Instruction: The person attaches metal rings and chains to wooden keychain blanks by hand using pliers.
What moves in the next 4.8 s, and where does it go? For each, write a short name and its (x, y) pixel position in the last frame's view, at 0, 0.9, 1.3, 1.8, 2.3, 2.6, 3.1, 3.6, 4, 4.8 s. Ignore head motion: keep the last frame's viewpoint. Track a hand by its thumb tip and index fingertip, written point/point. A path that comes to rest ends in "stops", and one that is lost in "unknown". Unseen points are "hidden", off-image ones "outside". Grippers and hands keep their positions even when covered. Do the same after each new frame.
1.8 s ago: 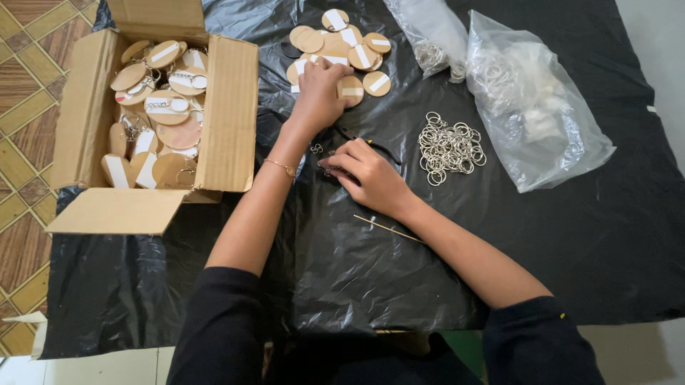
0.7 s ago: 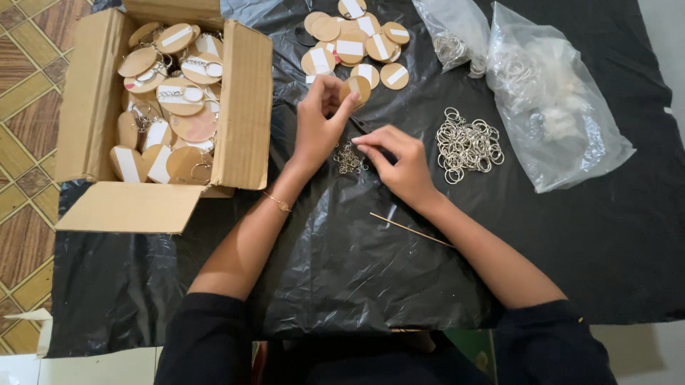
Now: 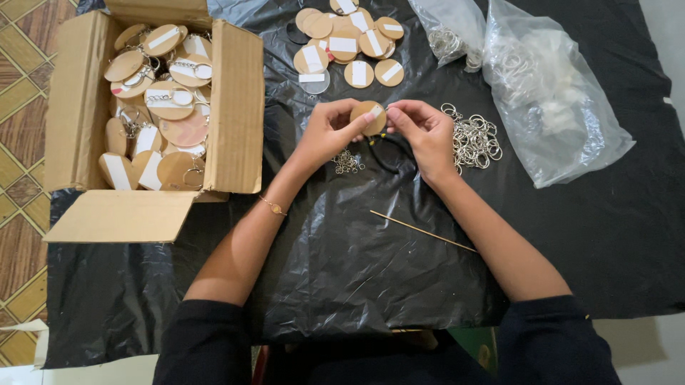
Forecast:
plain metal key ring: hidden hidden hidden hidden hidden hidden hidden (455, 104) (417, 106) (446, 98)
left hand: (374, 114)/(374, 111) (373, 121)/(373, 129) (372, 122)/(371, 130) (376, 125)/(373, 121) (379, 122)/(379, 115) (379, 123)/(377, 118) (372, 116)/(372, 111) (373, 115)/(371, 118) stops
right hand: (392, 111)/(392, 106) (384, 118)/(383, 114) (383, 120)/(384, 117) (385, 124)/(384, 125) (383, 123)/(387, 112) (380, 130)/(385, 111) (449, 136)/(458, 117) (458, 106)/(458, 108) (418, 106)/(420, 102) (451, 108)/(450, 103)

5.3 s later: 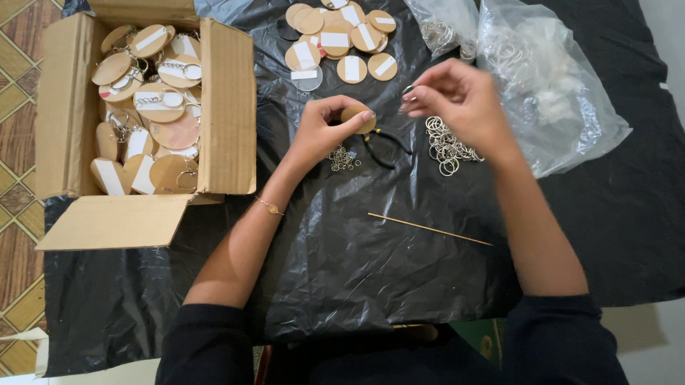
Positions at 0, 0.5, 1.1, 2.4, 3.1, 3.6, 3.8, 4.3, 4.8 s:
metal key ring with chain: (409, 96) (388, 104) (388, 107) (383, 127) (379, 126) (378, 126) (378, 125) (378, 124) (387, 104)
right hand: (412, 94)/(415, 89) (394, 99)/(397, 97) (393, 102)/(396, 101) (382, 121)/(380, 114) (381, 115)/(380, 111) (380, 118)/(379, 114) (379, 122)/(381, 118) (380, 117)/(378, 113) (392, 96)/(395, 95)

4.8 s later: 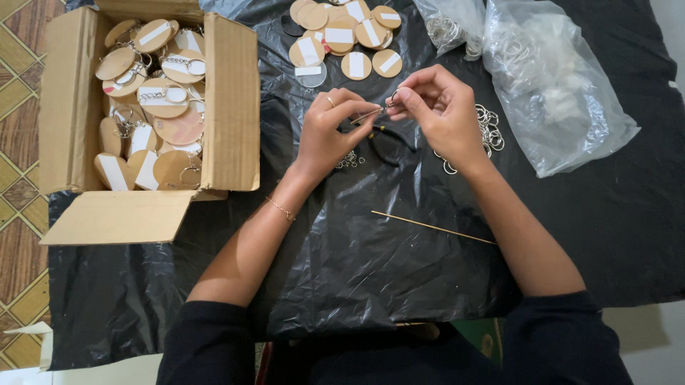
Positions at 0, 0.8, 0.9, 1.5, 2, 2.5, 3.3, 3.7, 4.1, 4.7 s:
round wooden keychain blank with white label: (366, 115) (364, 112) (364, 112) (367, 116) (356, 109) (348, 90) (340, 87) (335, 89) (333, 89) (340, 90)
black-handled pliers: (381, 137) (381, 137) (381, 137) (381, 137) (381, 137) (384, 129) (378, 90) stops
metal key ring with chain: (393, 101) (390, 106) (390, 106) (391, 104) (376, 116) (349, 96) (345, 90) hidden hidden hidden
left hand: (375, 112)/(377, 111) (375, 111)/(374, 109) (374, 111)/(374, 109) (374, 113)/(376, 114) (368, 106)/(368, 99) (347, 85)/(345, 77) (343, 82)/(337, 74) (341, 84)/(337, 75) (340, 86)/(336, 75) (353, 90)/(345, 71)
right hand: (399, 92)/(401, 91) (394, 97)/(398, 96) (394, 98)/(396, 97) (396, 94)/(400, 92) (389, 116)/(393, 108) (386, 147)/(406, 148) (381, 112)/(379, 116) (381, 112)/(389, 113) (384, 111)/(395, 110) (392, 106)/(402, 113)

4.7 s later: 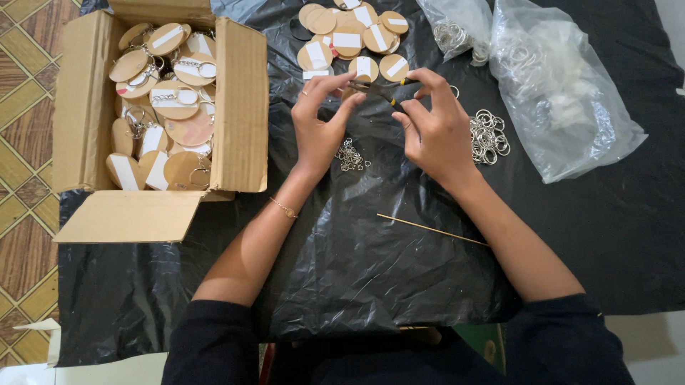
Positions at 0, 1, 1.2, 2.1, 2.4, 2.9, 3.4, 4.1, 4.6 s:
round wooden keychain blank with white label: (348, 93) (348, 94) (348, 94) (376, 104) (368, 89) (198, 25) (190, 68) stops
black-handled pliers: (390, 93) (390, 95) (390, 96) (404, 91) (388, 70) (189, 12) (162, 45) (354, 81) (396, 121)
metal key ring with chain: hidden hidden hidden (367, 117) (357, 105) (178, 53) hidden hidden hidden
left hand: (361, 93)/(354, 74) (358, 92)/(354, 90) (359, 92)/(353, 91) (368, 95)/(364, 81) (332, 76)/(356, 79) (327, 83)/(326, 104) (342, 93)/(350, 76) (321, 73)/(353, 80) (316, 73)/(349, 78)
right hand: (399, 109)/(409, 116) (399, 110)/(410, 117) (401, 113)/(411, 120) (389, 111)/(398, 115) (379, 93)/(410, 108) (205, 31)/(263, 31) (194, 70)/(238, 67) (384, 71)/(379, 100) (395, 133)/(411, 134)

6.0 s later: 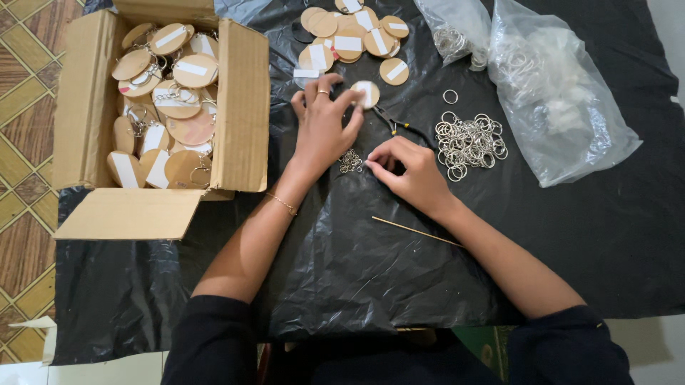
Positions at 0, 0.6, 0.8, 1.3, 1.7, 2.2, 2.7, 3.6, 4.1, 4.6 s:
round wooden keychain blank with white label: (364, 94) (367, 109) (376, 120) (384, 129) (380, 129) (381, 133) (370, 132) stops
small metal jump ring: (365, 161) (391, 122) (403, 120) (403, 119) (399, 122) (400, 125) (389, 128) stops
left hand: (358, 112)/(358, 100) (375, 116)/(365, 87) (387, 121)/(382, 98) (397, 129)/(396, 112) (392, 124)/(396, 109) (392, 124)/(397, 113) (384, 121)/(392, 112) (389, 127)/(390, 123) (390, 127)/(391, 125) (387, 138)/(388, 124)
right hand: (372, 163)/(370, 160) (392, 132)/(393, 121) (409, 121)/(410, 115) (406, 122)/(409, 115) (402, 125)/(405, 119) (404, 128)/(407, 122) (392, 132)/(395, 124) stops

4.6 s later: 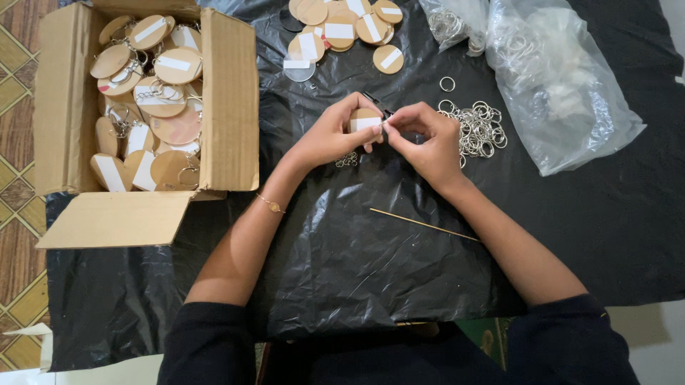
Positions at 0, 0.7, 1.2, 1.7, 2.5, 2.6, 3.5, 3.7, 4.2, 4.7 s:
metal key ring with chain: hidden hidden hidden hidden hidden hidden (476, 104) (471, 99) (466, 92) (469, 81)
small metal jump ring: (384, 123) (382, 126) (382, 120) (385, 121) (387, 120) (384, 113) (380, 104) stops
left hand: (380, 130)/(381, 116) (380, 131)/(381, 119) (380, 123)/(380, 115) (381, 124)/(380, 114) (386, 125)/(389, 122) (384, 122)/(388, 117) (376, 108)/(377, 111) stops
right hand: (386, 127)/(391, 119) (382, 128)/(384, 132) (384, 125)/(394, 112) (384, 129)/(388, 111) (384, 130)/(388, 109) (404, 111)/(404, 101) (477, 98)/(472, 103) (477, 96)/(469, 96) (474, 95)/(472, 94) (466, 90)/(486, 82)

